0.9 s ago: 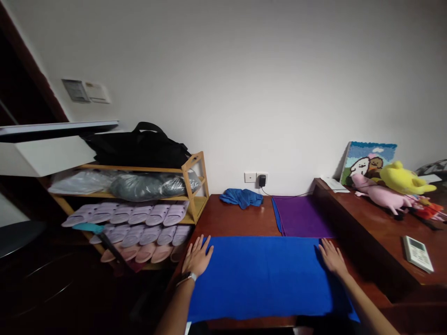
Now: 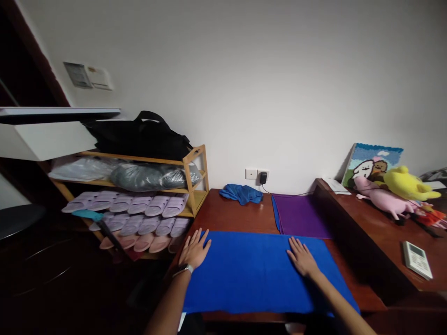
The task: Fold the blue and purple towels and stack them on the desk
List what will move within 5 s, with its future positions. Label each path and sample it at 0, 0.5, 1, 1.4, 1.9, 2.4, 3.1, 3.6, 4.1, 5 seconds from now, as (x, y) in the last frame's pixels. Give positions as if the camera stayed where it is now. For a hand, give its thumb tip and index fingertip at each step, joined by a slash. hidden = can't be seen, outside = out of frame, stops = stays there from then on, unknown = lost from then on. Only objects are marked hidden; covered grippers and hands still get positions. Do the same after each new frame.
blue towel with white tag: (265, 271) (265, 271) (264, 269) (264, 263) (264, 261) (263, 267) stops
left hand: (209, 240)/(207, 229) (209, 240)/(207, 229) (199, 231)/(202, 231) (199, 225)/(203, 226) (202, 224)/(205, 220) (213, 233)/(211, 223) (213, 233)/(212, 223) (213, 232)/(212, 221) (214, 265)/(216, 250) (214, 265)/(215, 249)
right hand: (288, 251)/(289, 239) (315, 248)/(316, 240) (322, 237)/(321, 239) (322, 232)/(320, 234) (321, 232)/(322, 233) (304, 235)/(307, 227) (254, 241)/(255, 230) (299, 237)/(302, 228) (230, 266)/(233, 250) (322, 264)/(325, 253)

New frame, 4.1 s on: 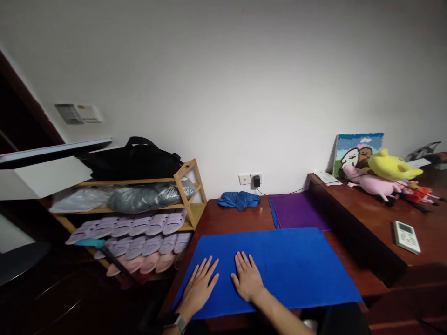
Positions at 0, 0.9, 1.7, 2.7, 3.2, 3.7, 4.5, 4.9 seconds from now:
right hand: (231, 272)/(234, 256) (323, 257)/(326, 246) (290, 272)/(293, 256) (254, 252)/(256, 239) (300, 236)/(302, 226) (260, 245)/(260, 232) (317, 236)/(317, 227) (318, 234)/(319, 227)

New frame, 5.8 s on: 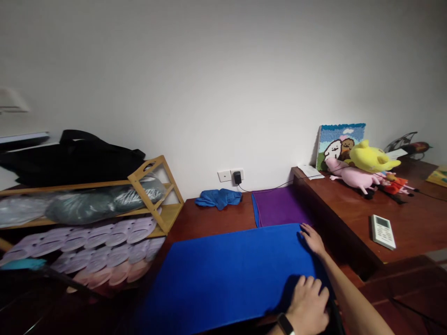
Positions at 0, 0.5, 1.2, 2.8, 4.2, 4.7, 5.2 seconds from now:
blue towel with white tag: (241, 275) (243, 276) (219, 285) (200, 295) outside outside outside
left hand: (332, 313)/(329, 297) (333, 296)/(332, 291) (204, 307)/(202, 318) outside (134, 277)/(149, 262) (131, 282)/(146, 269) (134, 265)/(149, 252)
right hand: (302, 231)/(300, 225) (302, 230)/(299, 226) (237, 217)/(235, 216) unknown

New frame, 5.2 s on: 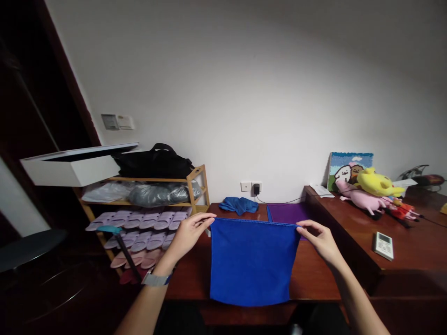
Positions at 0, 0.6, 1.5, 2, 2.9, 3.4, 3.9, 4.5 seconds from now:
blue towel with white tag: (253, 263) (256, 257) (253, 257) (254, 250) (256, 253) (243, 264) stops
left hand: (214, 218)/(216, 216) (210, 221)/(213, 223) (218, 220)/(222, 222) (219, 219)/(221, 220) (219, 244)/(220, 244) (205, 282)/(204, 285) unknown
right hand: (298, 228)/(297, 225) (307, 227)/(302, 229) (290, 223)/(285, 223) (296, 221)/(290, 220) (260, 205)/(253, 204) (259, 269)/(261, 259) (261, 271)/(262, 257) (266, 257)/(268, 248)

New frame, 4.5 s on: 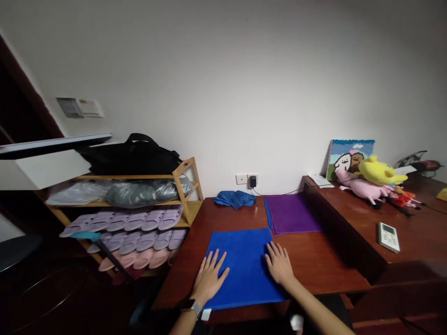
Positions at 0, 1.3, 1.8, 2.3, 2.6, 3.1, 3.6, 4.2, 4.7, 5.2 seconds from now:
left hand: (227, 269)/(225, 252) (266, 238)/(266, 230) (231, 237)/(229, 229) (228, 235)/(224, 227) (260, 237)/(257, 228) (243, 237)/(237, 229) (226, 235)/(219, 228) (259, 236)/(256, 226) (234, 236)/(230, 228) (228, 233)/(224, 225)
right hand: (265, 255)/(267, 245) (264, 241)/(265, 230) (264, 239)/(267, 229) (263, 238)/(265, 228) (263, 239)/(265, 229) (262, 237)/(265, 228) stops

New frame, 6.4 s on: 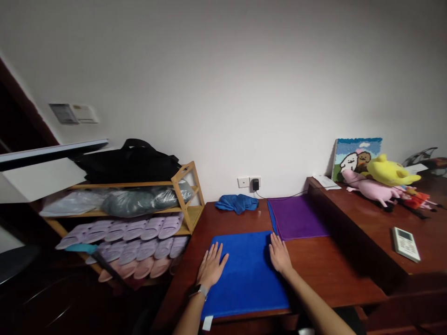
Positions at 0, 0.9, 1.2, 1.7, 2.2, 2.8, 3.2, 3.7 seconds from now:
left hand: (227, 254)/(221, 243) (258, 253)/(255, 241) (266, 261)/(263, 247) (223, 268)/(218, 252) (229, 263)/(223, 249) (249, 284)/(247, 265) (216, 281)/(209, 266) (224, 275)/(216, 260)
right hand: (270, 243)/(271, 233) (267, 254)/(269, 242) (267, 255)/(268, 242) (268, 254)/(271, 242) (271, 269)/(273, 254) (272, 268)/(274, 253) (274, 270)/(274, 255) (272, 277)/(274, 261)

